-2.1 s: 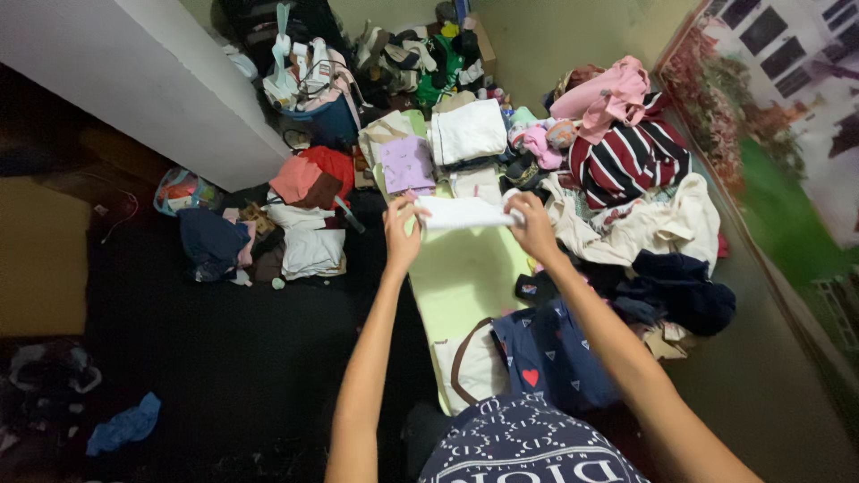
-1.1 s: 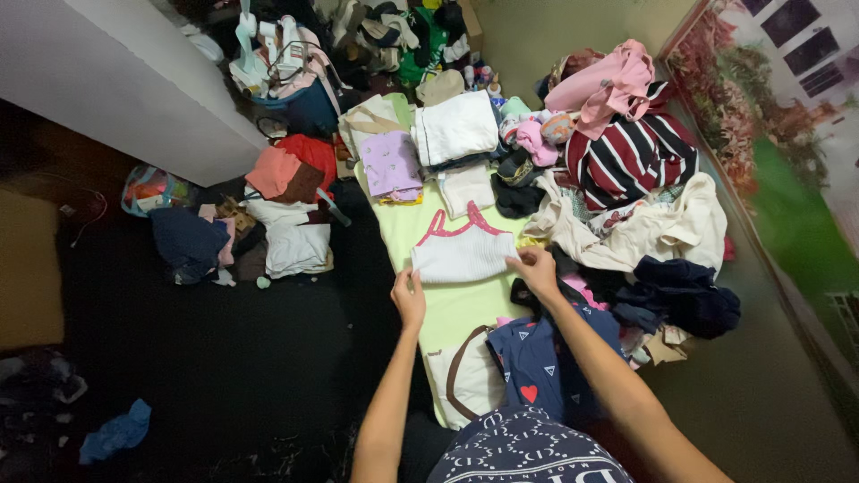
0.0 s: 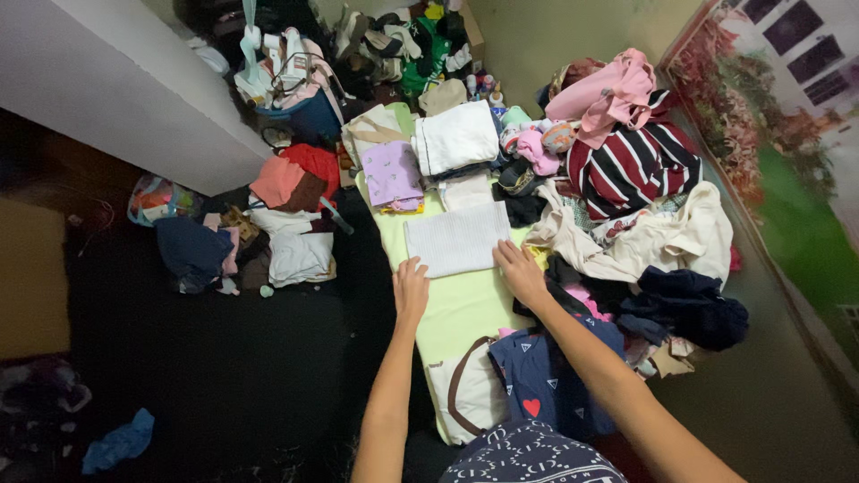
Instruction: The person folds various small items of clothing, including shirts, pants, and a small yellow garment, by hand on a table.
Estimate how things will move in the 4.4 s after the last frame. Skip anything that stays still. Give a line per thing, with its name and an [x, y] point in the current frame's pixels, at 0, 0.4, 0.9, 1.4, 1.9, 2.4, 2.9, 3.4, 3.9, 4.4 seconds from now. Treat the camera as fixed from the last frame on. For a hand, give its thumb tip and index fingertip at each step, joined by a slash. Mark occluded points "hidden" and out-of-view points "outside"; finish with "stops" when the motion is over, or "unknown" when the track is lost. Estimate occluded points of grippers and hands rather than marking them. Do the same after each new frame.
white camisole with pink straps: [456, 240] [471, 259] [494, 276] [497, 301] [505, 313] [492, 219] [466, 131] [461, 137] [470, 139] [470, 139]
red, black and white striped dress: [634, 168] [634, 168] [634, 168] [634, 168] [634, 168] [634, 168] [634, 168] [634, 168] [634, 168] [707, 225]
left hand: [427, 277]/[425, 265] [417, 255]/[414, 250] [489, 292]/[488, 273] [479, 299]/[486, 291] [492, 295]/[485, 290] [466, 197]/[466, 190] [437, 144]/[423, 124] [444, 157]/[424, 137] [541, 189]/[541, 155] [575, 238]/[570, 212]
right hand: [506, 270]/[496, 250] [531, 254]/[529, 247] [510, 275]/[510, 267] [517, 282]/[534, 246] [500, 281]/[493, 271] [532, 223]/[489, 222] [492, 145]/[498, 129] [497, 162]/[507, 148] [636, 186]/[675, 173] [719, 248]/[740, 237]

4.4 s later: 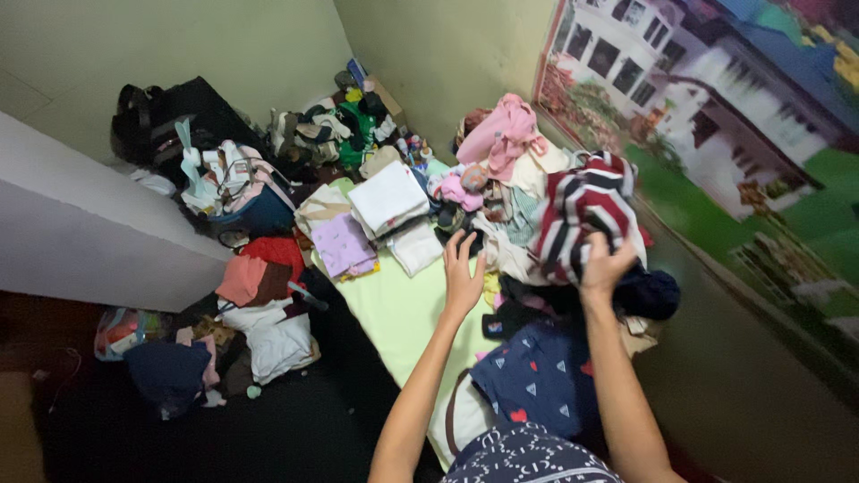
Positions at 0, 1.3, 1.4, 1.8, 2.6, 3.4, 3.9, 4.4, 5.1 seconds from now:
red, black and white striped dress: [585, 217] [431, 306] [430, 304] [426, 307] [421, 299] [430, 324] [435, 323] [435, 322] [391, 257]
left hand: [484, 256]/[473, 236] [411, 357]/[391, 341] [414, 360]/[391, 349] [452, 369]/[454, 356] [349, 311]/[348, 306] [372, 349]/[357, 338] [378, 358]/[365, 360] [366, 354]/[355, 357] [299, 336]/[297, 324]
right hand: [592, 233]/[605, 220] [456, 316]/[458, 306] [443, 323]/[445, 313] [422, 324]/[431, 324] [477, 284]/[474, 269] [461, 294]/[453, 279] [441, 259]/[433, 235] [443, 245]/[453, 239] [509, 206]/[510, 210]

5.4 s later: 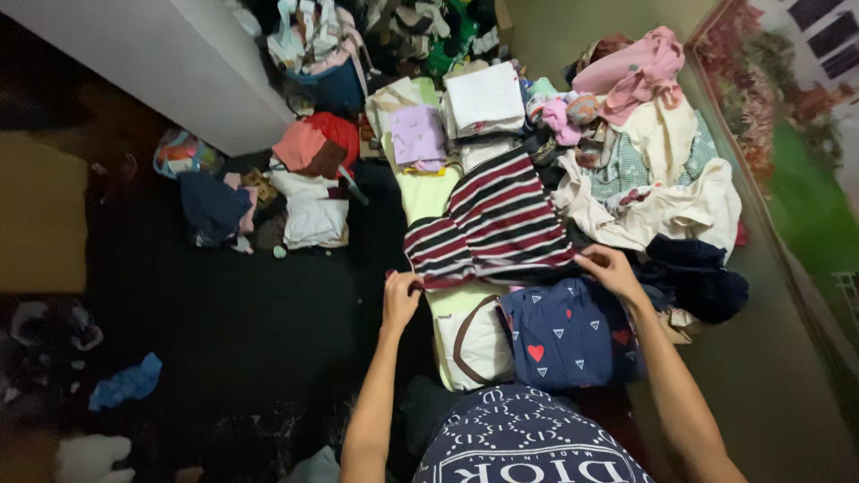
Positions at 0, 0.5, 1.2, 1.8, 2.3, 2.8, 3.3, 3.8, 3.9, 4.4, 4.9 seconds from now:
red, black and white striped dress: [494, 228] [478, 227] [466, 222] [467, 230] [468, 247] [461, 249] [472, 245] [474, 243] [475, 244] [506, 226] [514, 226]
left hand: [418, 288]/[420, 283] [418, 302]/[413, 295] [436, 283]/[434, 270] [428, 243]/[421, 223] [403, 252]/[403, 247] [393, 267]/[389, 252] [393, 266]/[402, 272] [409, 261]/[409, 266] [410, 259]/[412, 259] [473, 205]/[464, 195] [492, 234]/[464, 220]
right hand: [576, 259]/[578, 262] [543, 219]/[548, 214] [499, 239]/[503, 218] [492, 182]/[483, 168] [527, 249]/[520, 235] [506, 237]/[510, 223] [434, 279]/[430, 241] [428, 307]/[424, 254] [429, 303]/[422, 255] [483, 238]/[477, 226] [539, 220]/[525, 217]

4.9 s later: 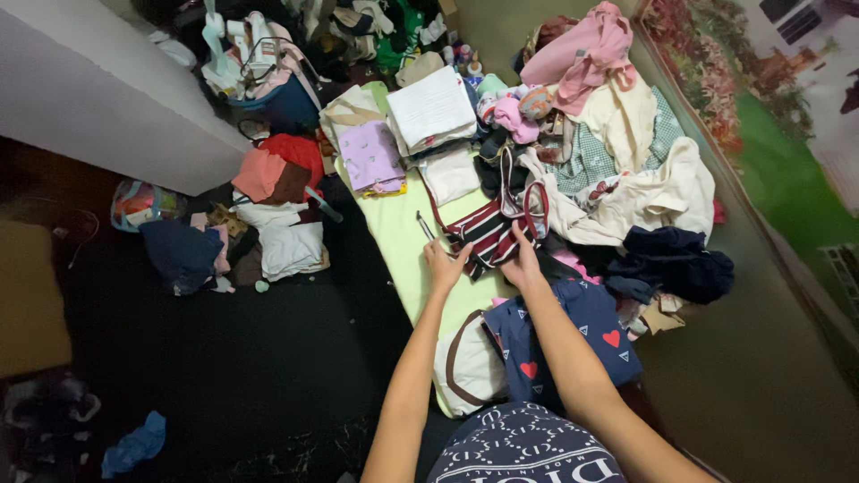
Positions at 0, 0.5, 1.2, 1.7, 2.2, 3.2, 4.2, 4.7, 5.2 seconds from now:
white camisole with pink straps: [431, 106] [431, 106] [431, 106] [431, 106] [431, 106] [431, 106] [444, 117] [435, 112] [374, 141]
red, black and white striped dress: [491, 233] [494, 221] [471, 233] [496, 236] [508, 237] [509, 212] [513, 182] [511, 181] [498, 178]
stack of folded white clothes: [435, 130] [435, 130] [435, 130] [435, 130] [435, 130] [435, 130] [445, 137] [435, 135] [378, 161]
left hand: [469, 246]/[439, 234] [473, 236]/[441, 234] [457, 239]/[448, 233] [464, 247]/[468, 244] [459, 235]/[444, 219] [481, 209]/[483, 200] [444, 134]/[410, 146] [429, 125]/[424, 122] [363, 154]/[366, 151]
right hand: [515, 224]/[502, 222] [524, 216]/[510, 213] [514, 235]/[519, 241] [510, 232]/[485, 228] [516, 235]/[495, 229] [540, 217]/[516, 195] [524, 195]/[514, 179] [522, 195]/[512, 179] [508, 193]/[499, 179]

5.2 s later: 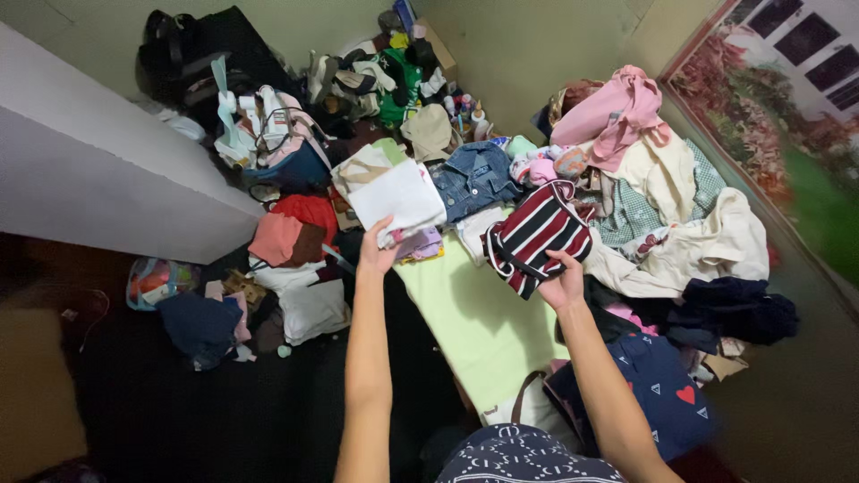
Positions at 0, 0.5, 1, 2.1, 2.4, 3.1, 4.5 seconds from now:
white camisole with pink straps: [396, 200] [403, 214] [399, 220] [407, 219] stops
red, black and white striped dress: [538, 237] [518, 223] [468, 181] [474, 164] stops
stack of folded white clothes: [403, 221] [408, 235] stops
cream garment: [658, 172] [658, 172] [658, 172] [658, 172] [658, 172] [635, 197] [652, 274]
left hand: [389, 219]/[390, 213] [399, 227]/[376, 224] [397, 225]/[358, 221] [471, 198]/[461, 175] [561, 206]/[566, 179] [656, 257]/[655, 202] [537, 245]/[537, 235]
right hand: [550, 252]/[536, 235] [530, 232]/[517, 219] [474, 188]/[458, 182] [494, 195]/[504, 177] [587, 199]/[599, 184] [661, 221]/[656, 219] [687, 293]/[681, 284]

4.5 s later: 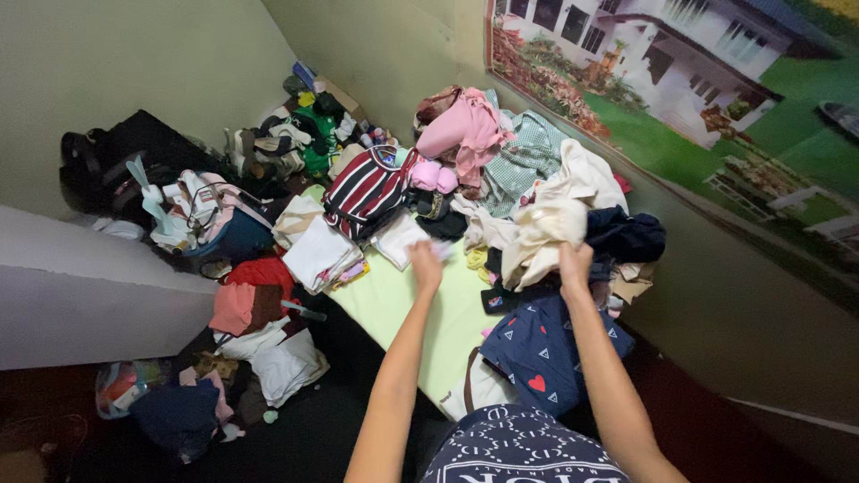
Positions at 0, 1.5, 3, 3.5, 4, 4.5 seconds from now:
cream garment: [544, 239] [557, 174] stops
off-white ribbed top: [483, 225] [477, 239] [372, 329] [352, 286] [406, 301] [416, 306]
left hand: [433, 246]/[430, 238] [454, 223]/[469, 216] [357, 336]/[341, 327] [266, 304]/[257, 293] [359, 381]/[364, 364] [380, 368]/[379, 364]
right hand: [564, 245]/[560, 239] [490, 252]/[483, 220] [413, 338]/[389, 317] [407, 249]/[407, 245] [462, 314]/[454, 311] [464, 318]/[466, 311]

